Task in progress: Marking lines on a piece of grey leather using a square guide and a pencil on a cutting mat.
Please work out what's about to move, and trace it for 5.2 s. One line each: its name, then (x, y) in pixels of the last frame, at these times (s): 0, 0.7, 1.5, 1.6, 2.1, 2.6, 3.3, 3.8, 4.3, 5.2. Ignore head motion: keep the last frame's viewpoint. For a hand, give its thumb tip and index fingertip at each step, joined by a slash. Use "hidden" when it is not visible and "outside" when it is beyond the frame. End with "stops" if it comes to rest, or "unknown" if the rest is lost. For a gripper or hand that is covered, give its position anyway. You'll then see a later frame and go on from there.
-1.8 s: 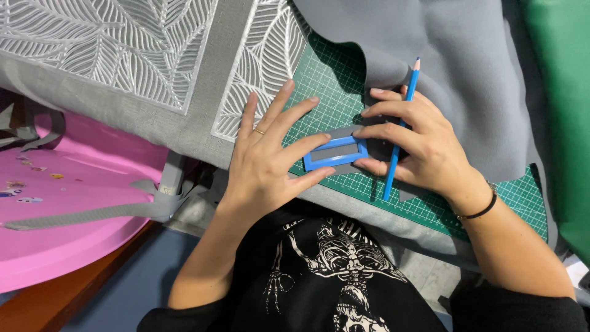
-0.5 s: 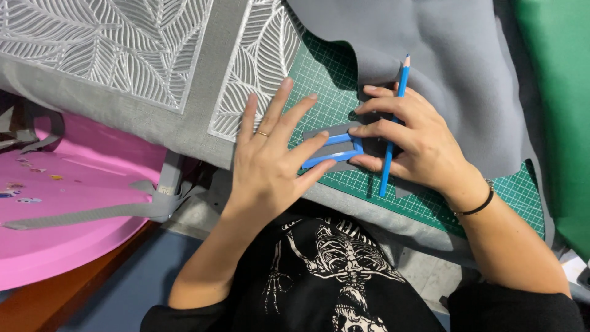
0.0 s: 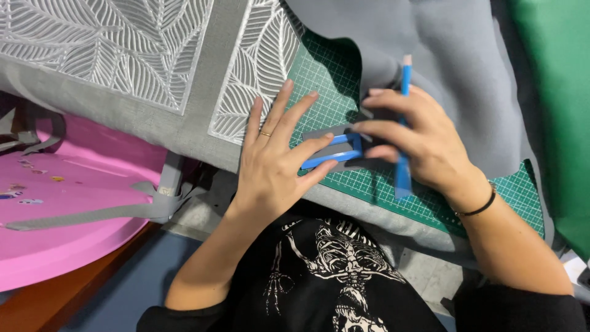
blue pencil: (405, 126) (427, 175) (384, 166) (382, 164) (401, 169) (380, 170) (417, 157) (398, 134) (399, 140) (398, 141)
left hand: (335, 161)/(330, 144) (339, 159)/(329, 144) (329, 170)/(328, 143) (329, 171)/(328, 143) (332, 160)/(327, 145) (325, 172)/(327, 144) (334, 161)/(325, 146) (338, 167)/(327, 138) (342, 174)/(327, 137) (334, 171)/(323, 150)
right hand: (382, 158)/(365, 126) (378, 159)/(391, 171) (334, 167)/(339, 162) (335, 167)/(343, 160) (362, 159)/(370, 156) (332, 165)/(328, 162) (382, 155)/(371, 138) (353, 160)/(355, 132) (356, 172)/(359, 141) (357, 169)/(358, 141)

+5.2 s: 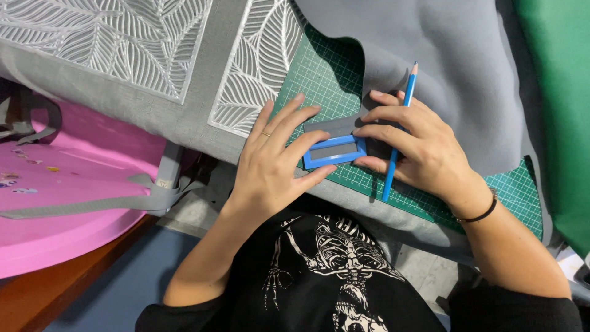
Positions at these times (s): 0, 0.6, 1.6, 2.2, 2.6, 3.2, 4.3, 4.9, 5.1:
blue pencil: (400, 131) (400, 132) (440, 167) (413, 183) (392, 169) (418, 170) (425, 149) (403, 145) (401, 147)
left hand: (335, 162)/(324, 140) (334, 161)/(326, 140) (335, 161)/(325, 145) (335, 160)/(325, 145) (330, 168)/(324, 144) (335, 159)/(324, 144) (335, 161)/(324, 144) (339, 188)/(327, 139) (338, 186)/(327, 138)
right hand: (358, 160)/(360, 131) (358, 161)/(360, 132) (388, 153)/(404, 165) (365, 170)/(373, 174) (342, 165)/(351, 171) (374, 157)/(389, 164) (389, 158)/(379, 138) (359, 169)/(360, 141) (357, 169)/(357, 142)

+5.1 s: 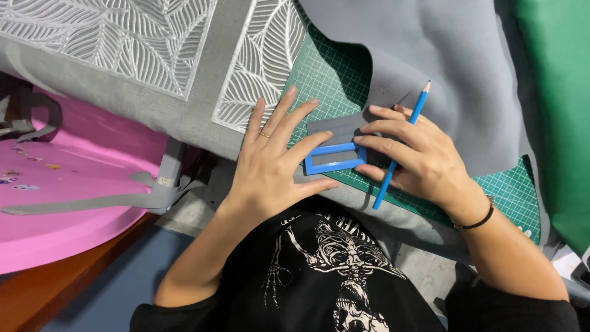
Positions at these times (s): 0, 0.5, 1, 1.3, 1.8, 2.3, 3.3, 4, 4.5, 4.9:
blue pencil: (402, 145) (402, 146) (402, 144) (401, 145) (400, 145) (437, 166) (386, 192) (425, 174) (375, 195) (392, 172)
left hand: (340, 183)/(330, 136) (334, 173)/(326, 146) (333, 171)/(328, 148) (335, 169)/(328, 148) (336, 166)/(331, 147) (337, 166)/(328, 153) (328, 172)/(327, 151) (336, 168)/(327, 153) (325, 172)/(326, 152) (329, 173)/(327, 153)
right hand: (359, 167)/(359, 140) (359, 166)/(358, 141) (358, 168)/(359, 141) (357, 168)/(359, 141) (356, 167)/(359, 143) (420, 177)/(392, 150) (347, 181)/(340, 175) (373, 168)/(380, 168) (337, 179)/(332, 170) (349, 167)/(356, 162)

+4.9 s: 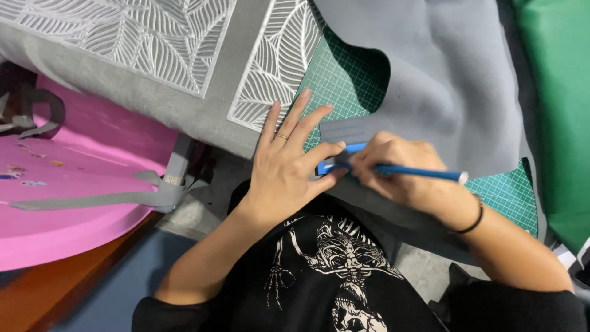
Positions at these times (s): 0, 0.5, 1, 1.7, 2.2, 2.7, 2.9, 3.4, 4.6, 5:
blue pencil: (402, 171) (405, 165) (431, 204) (467, 225) (466, 225) (467, 225) (466, 225) (423, 198) (418, 203) (417, 204)
blue rectangular guide: (343, 158) (350, 167) (376, 190) (432, 194) (430, 195) (428, 196) (428, 195) (382, 164) (375, 165) (374, 165)
left hand: (340, 171)/(340, 151) (356, 179)/(346, 153) (320, 168)/(317, 143) (326, 178)/(338, 157) (330, 187)/(344, 168) (340, 205)/(352, 184) (345, 197)/(349, 169) (360, 185)/(358, 154) (371, 165)/(384, 141) (371, 165)/(384, 142)
right hand: (360, 165)/(366, 161) (368, 177)/(371, 145) (388, 200)/(400, 176) (435, 213)/(448, 193) (434, 212)/(447, 193) (434, 211)/(447, 193) (434, 210)/(447, 191) (382, 181)/(408, 176) (369, 195)/(397, 180) (370, 194)/(397, 179)

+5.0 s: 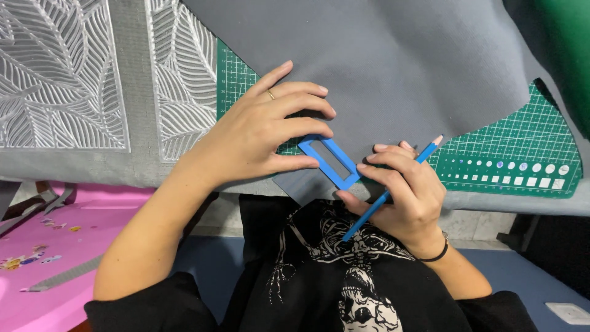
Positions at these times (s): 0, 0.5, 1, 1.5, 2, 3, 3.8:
blue pencil: (393, 188) (393, 189) (433, 233) (411, 240) (368, 232) (400, 212) (347, 225)
blue rectangular guide: (329, 160) (329, 162) (328, 166) (322, 170) (315, 168) (316, 172) (312, 166)
left hand: (322, 165)/(327, 135) (320, 164)/(330, 137) (323, 166)/(327, 142) (317, 167)/(323, 144) (321, 166)/(323, 144) (318, 169)/(317, 143) (317, 166)/(313, 143)
right hand: (338, 191)/(363, 166) (336, 189)/(364, 169) (431, 228)/(396, 189) (375, 196)/(395, 209) (347, 193)/(352, 192) (362, 182)/(381, 188) (324, 174)/(333, 175)

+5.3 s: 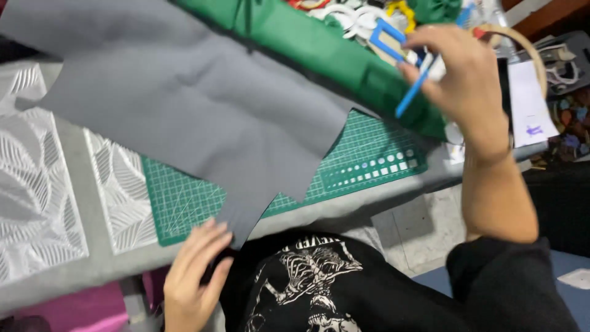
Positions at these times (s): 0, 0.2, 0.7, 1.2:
blue pencil: (433, 59) (413, 29) (375, 7) (386, 3)
blue rectangular guide: (392, 41) (390, 18) (381, 22) (394, 25)
green leather sheet: (309, 48) (309, 48) (309, 48) (269, 33)
left hand: (229, 258)/(229, 233) (222, 268)/(225, 253) (215, 265)/(222, 251) (213, 255)/(226, 251)
right hand: (398, 64)/(403, 50) (391, 34)/(397, 25) (389, 13)/(398, 8) (379, 125)/(376, 103)

